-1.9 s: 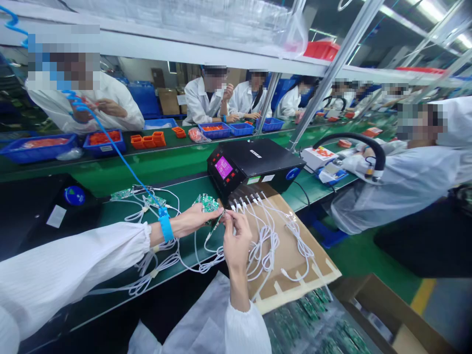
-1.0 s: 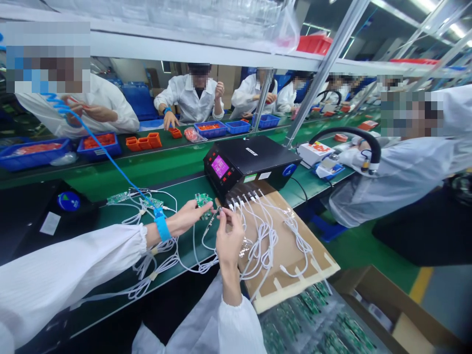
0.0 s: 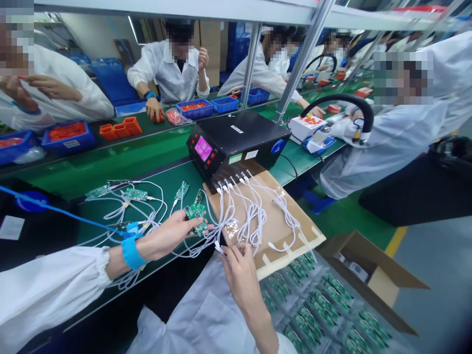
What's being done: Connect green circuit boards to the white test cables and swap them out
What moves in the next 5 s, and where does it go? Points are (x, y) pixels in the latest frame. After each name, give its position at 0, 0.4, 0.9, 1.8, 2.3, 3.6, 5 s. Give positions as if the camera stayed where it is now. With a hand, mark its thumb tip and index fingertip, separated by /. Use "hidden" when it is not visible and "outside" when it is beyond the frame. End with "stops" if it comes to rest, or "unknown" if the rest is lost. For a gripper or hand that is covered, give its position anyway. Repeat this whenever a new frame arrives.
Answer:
bunch of green circuit boards: (195, 214) (214, 213) (219, 212) (217, 216) (216, 213) (211, 211) (213, 217)
white test cable: (218, 244) (233, 246) (234, 244) (232, 248) (234, 252) (219, 251) (229, 249)
left hand: (210, 216)/(198, 221) (229, 218)/(222, 222) (236, 218)/(229, 222) (231, 223)/(227, 223) (231, 219)/(229, 219) (226, 216)/(220, 218) (229, 222)/(222, 225)
right hand: (224, 253)/(219, 248) (236, 249)/(235, 246) (236, 249)/(234, 246) (234, 253)/(232, 253) (251, 251)/(249, 249) (226, 254)/(222, 251) (236, 250)/(229, 236)

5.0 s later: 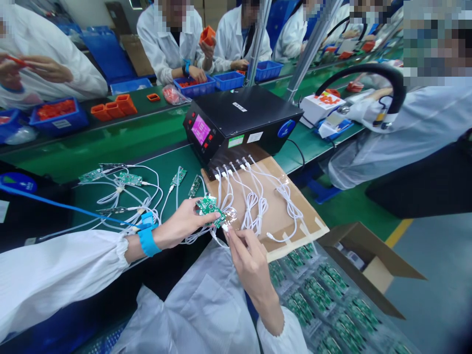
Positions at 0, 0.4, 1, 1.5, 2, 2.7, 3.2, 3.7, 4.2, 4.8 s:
bunch of green circuit boards: (207, 206) (207, 202) (219, 207) (220, 218) (220, 216) (220, 209) (225, 205) (228, 205) (211, 198) (204, 200)
green circuit board: (221, 219) (217, 220) (227, 219) (228, 216) (229, 220) (231, 218) (233, 219) (239, 219) (242, 212) (240, 207)
white test cable: (223, 239) (226, 243) (233, 244) (233, 244) (234, 245) (234, 246) (231, 246) (232, 243) (233, 242) (230, 237)
left hand: (224, 212)/(217, 214) (224, 209)/(216, 210) (220, 191)/(230, 211) (230, 198)/(238, 210) (232, 201)/(238, 214) (234, 202)/(239, 210) (241, 206)/(242, 215) (249, 207)/(245, 216) (226, 197)/(220, 208) (217, 200)/(213, 210)
right hand: (232, 240)/(224, 225) (243, 254)/(231, 241) (246, 218)/(247, 212) (236, 212)/(230, 206) (237, 212)/(231, 207) (238, 211)/(233, 204) (241, 212)/(237, 209) (248, 213)/(244, 209) (254, 202)/(250, 202) (249, 212)/(247, 211)

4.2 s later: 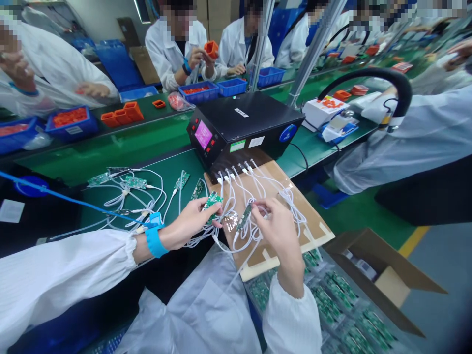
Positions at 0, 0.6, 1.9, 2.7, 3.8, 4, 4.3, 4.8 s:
bunch of green circuit boards: (212, 202) (206, 204) (229, 202) (228, 201) (240, 205) stops
green circuit board: hidden hidden (234, 217) (235, 217) (236, 222) (242, 229) (247, 235) (247, 236)
white test cable: hidden hidden (235, 237) (234, 235) (235, 248) (238, 252) (240, 254) (240, 255)
left hand: (228, 201)/(222, 212) (218, 204)/(215, 213) (241, 209)/(236, 205) (239, 208)/(224, 213) (241, 202)/(245, 213) (251, 212)/(248, 227) (255, 216)/(250, 230) (254, 218)/(253, 227)
right hand: (256, 206)/(252, 206) (251, 216)/(249, 215) (236, 246)/(235, 242) (237, 245)/(232, 240) (262, 258)/(260, 256) (267, 239)/(267, 227) (261, 230)/(259, 222) (260, 229)/(257, 223)

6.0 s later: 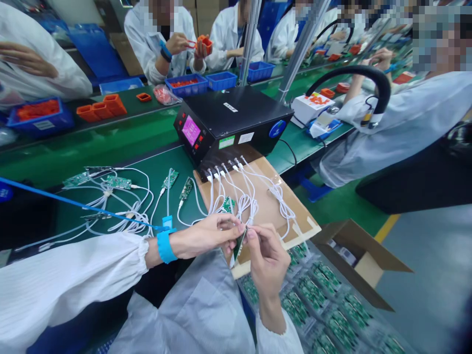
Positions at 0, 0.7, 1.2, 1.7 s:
green circuit board: (239, 243) (270, 225) hidden hidden
white test cable: (232, 263) (262, 253) (255, 232) (255, 232)
left hand: (250, 227)/(246, 233) (235, 208)/(230, 212) (229, 209)/(226, 216) (241, 210)/(237, 217)
right hand: (249, 233)/(245, 229) (278, 211)/(276, 210) (256, 210)/(254, 207) (273, 244)/(272, 241)

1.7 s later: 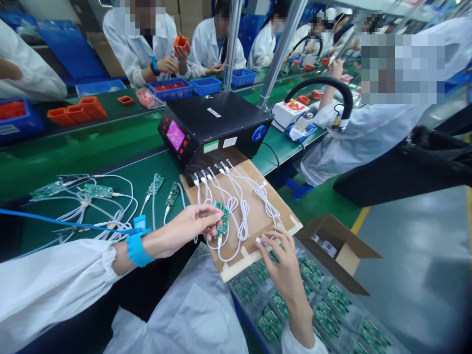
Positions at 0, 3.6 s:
left hand: (227, 213)/(224, 220) outside
right hand: (260, 244)/(259, 241) (161, 295)/(155, 279)

